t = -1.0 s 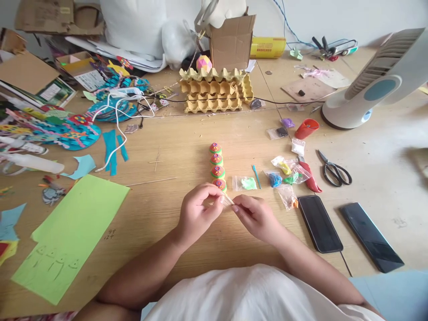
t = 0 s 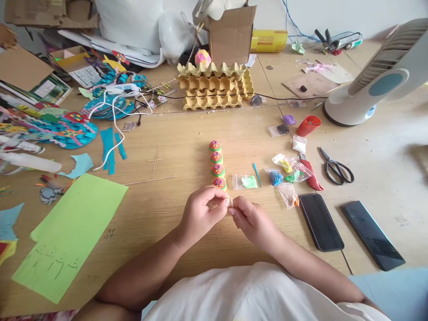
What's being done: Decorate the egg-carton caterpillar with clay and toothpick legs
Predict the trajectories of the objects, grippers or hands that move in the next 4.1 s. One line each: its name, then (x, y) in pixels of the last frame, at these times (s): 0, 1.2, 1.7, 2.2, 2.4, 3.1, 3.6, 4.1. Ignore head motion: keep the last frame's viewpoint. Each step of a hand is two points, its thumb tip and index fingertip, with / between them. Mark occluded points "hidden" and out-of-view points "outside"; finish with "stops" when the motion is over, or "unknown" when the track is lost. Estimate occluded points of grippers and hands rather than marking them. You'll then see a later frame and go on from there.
small clear toothpick bag: (221, 203) (226, 210) hidden hidden hidden hidden (227, 229) (219, 241)
small bunch of toothpicks: hidden (235, 208) (237, 210) (239, 213) (237, 210) (244, 212) (247, 211) (241, 212)
left hand: (227, 200)/(228, 204) (227, 207)/(232, 211) (229, 211)/(238, 211) (229, 214)/(237, 211) (227, 212)/(233, 214) (232, 217)/(235, 219) (229, 206)/(238, 206) (239, 218)/(233, 226)
right hand: (230, 209)/(237, 217) (241, 209)/(236, 212) (242, 211)/(241, 222) (250, 215)/(246, 224) (239, 218)/(238, 213) (252, 204)/(251, 208) (253, 195)/(254, 201) (242, 204)/(245, 207)

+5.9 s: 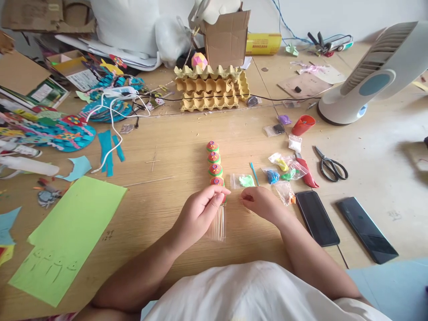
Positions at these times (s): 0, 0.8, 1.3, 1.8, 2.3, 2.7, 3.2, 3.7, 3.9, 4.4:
small clear toothpick bag: (217, 222) (224, 213) (221, 211) (220, 206) (220, 205) (219, 203) (220, 203) (221, 202) (220, 202) (217, 205)
small bunch of toothpicks: (247, 208) (245, 196) stops
left hand: (222, 194)/(229, 195) (226, 204)/(233, 200) (225, 203)/(227, 204) (219, 201)/(223, 201) (219, 200)/(223, 202) (217, 199)/(219, 203) (220, 200)/(223, 204) (225, 198)/(226, 202) (225, 198)/(225, 203) (227, 203)/(227, 207)
right hand: (245, 200)/(244, 205) (228, 215)/(232, 221) (227, 215)/(228, 220) (227, 212)/(228, 216) (228, 211)/(230, 217) (226, 210)/(228, 215) (224, 207)/(227, 215) (227, 204)/(228, 216) (228, 204)/(224, 214) (224, 213)/(222, 217)

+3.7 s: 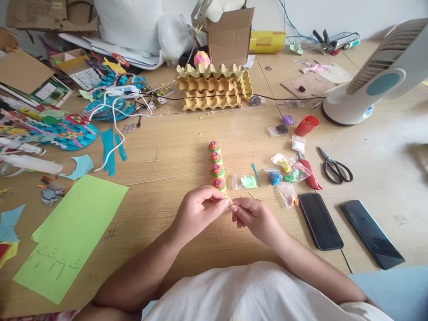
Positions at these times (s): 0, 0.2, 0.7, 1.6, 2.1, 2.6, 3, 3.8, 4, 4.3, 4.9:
small clear toothpick bag: (223, 203) (222, 203) (219, 207) (223, 216) (222, 213) (222, 213) (220, 207) (220, 204) (220, 203) (221, 207) (223, 205)
small bunch of toothpicks: hidden hidden hidden (236, 211) (233, 210) (253, 195) (251, 204) hidden hidden hidden hidden
left hand: (227, 200)/(228, 203) (227, 200)/(227, 204) (228, 205)/(229, 209) (230, 211)/(231, 217) (230, 211)/(230, 219) (230, 211)/(233, 214) (228, 202)/(228, 201) (225, 201)/(226, 201) (224, 203)/(226, 203) (221, 204)/(221, 209) (224, 203)/(230, 199)
right hand: (229, 205)/(230, 217) (230, 206)/(226, 215) (225, 215)/(224, 219) (244, 208)/(243, 214) (233, 209)/(236, 213) (258, 186)/(257, 191) (252, 197)/(253, 203) (230, 209)/(232, 213) (230, 211)/(229, 214) (230, 214)/(228, 217) (229, 212)/(233, 215)

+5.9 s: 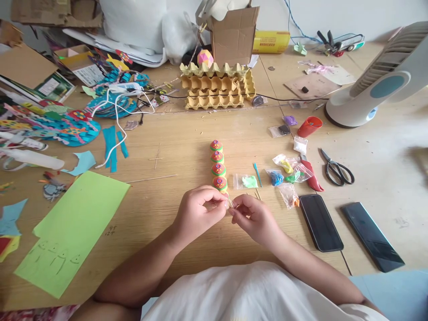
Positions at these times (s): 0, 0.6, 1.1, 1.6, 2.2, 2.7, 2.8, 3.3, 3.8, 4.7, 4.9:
small clear toothpick bag: (223, 205) (222, 205) (222, 205) (221, 206) (226, 214) (225, 216) (225, 215) (223, 213) (221, 206) (219, 203) (217, 204)
small bunch of toothpicks: hidden hidden hidden hidden hidden (236, 212) (238, 209) (242, 205) (250, 205) hidden hidden
left hand: (224, 201)/(227, 204) (225, 201)/(228, 205) (226, 201)/(229, 206) (231, 204)/(229, 210) (232, 212)/(230, 218) (229, 211)/(230, 217) (229, 211)/(230, 216) (231, 214)/(230, 218) (230, 207)/(227, 212) (225, 203)/(224, 208) (223, 199)/(223, 204)
right hand: (230, 210)/(232, 210) (229, 208)/(230, 212) (229, 207)/(232, 214) (229, 213)/(232, 220) (238, 211)/(235, 214) (243, 208)/(239, 215) (246, 204)/(243, 212) (247, 198)/(248, 204) (250, 194)/(258, 204) (231, 214)/(231, 208) (228, 217)/(232, 222)

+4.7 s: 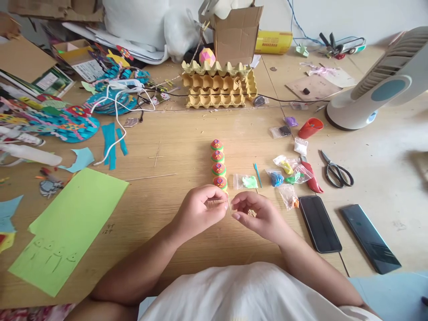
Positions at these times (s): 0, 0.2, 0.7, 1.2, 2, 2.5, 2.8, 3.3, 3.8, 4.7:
small clear toothpick bag: (219, 203) (218, 203) (218, 204) (221, 204) (223, 212) (217, 212) (220, 219) (220, 210) (226, 197) (310, 127)
small bunch of toothpicks: hidden hidden hidden hidden (231, 211) (228, 210) (235, 211) (250, 201) hidden hidden
left hand: (225, 203)/(224, 208) (223, 199)/(223, 204) (223, 199)/(226, 199) (224, 198)/(227, 197) (226, 212)/(227, 215) (226, 212)/(227, 212) (229, 215)/(228, 216) (227, 202)/(229, 196) (231, 198)/(230, 184) (222, 190)/(224, 179)
right hand: (231, 215)/(231, 209) (228, 217)/(232, 222) (228, 217)/(233, 220) (229, 215)/(233, 220) (236, 213)/(234, 219) (235, 209)/(234, 215) (240, 203)/(240, 210) (253, 194)/(257, 203) (240, 196)/(242, 201) (304, 132)/(301, 135)

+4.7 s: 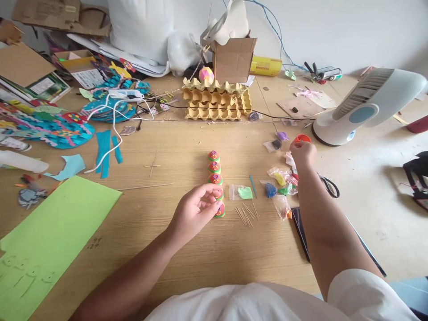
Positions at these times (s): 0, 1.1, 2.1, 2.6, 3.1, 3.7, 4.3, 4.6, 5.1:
clear bag of light green clay: (242, 192) (242, 192) (242, 192) (242, 192) (240, 194) (233, 204) (232, 208) (231, 213) (234, 212)
left hand: (219, 201)/(221, 191) (218, 202)/(222, 198) (206, 195)/(209, 193) (211, 199)/(215, 197) (209, 196)/(212, 194) (219, 205)/(222, 202) (223, 208)/(226, 210) (227, 211)/(227, 214) (227, 210)/(230, 215)
right hand: (294, 147)/(291, 149) (261, 199)/(261, 200) (260, 208)/(259, 211) (257, 192)/(249, 188) (238, 200)/(239, 187) (229, 211)/(230, 197) (232, 211)/(230, 205) (230, 214)/(228, 211) (231, 216)/(230, 207)

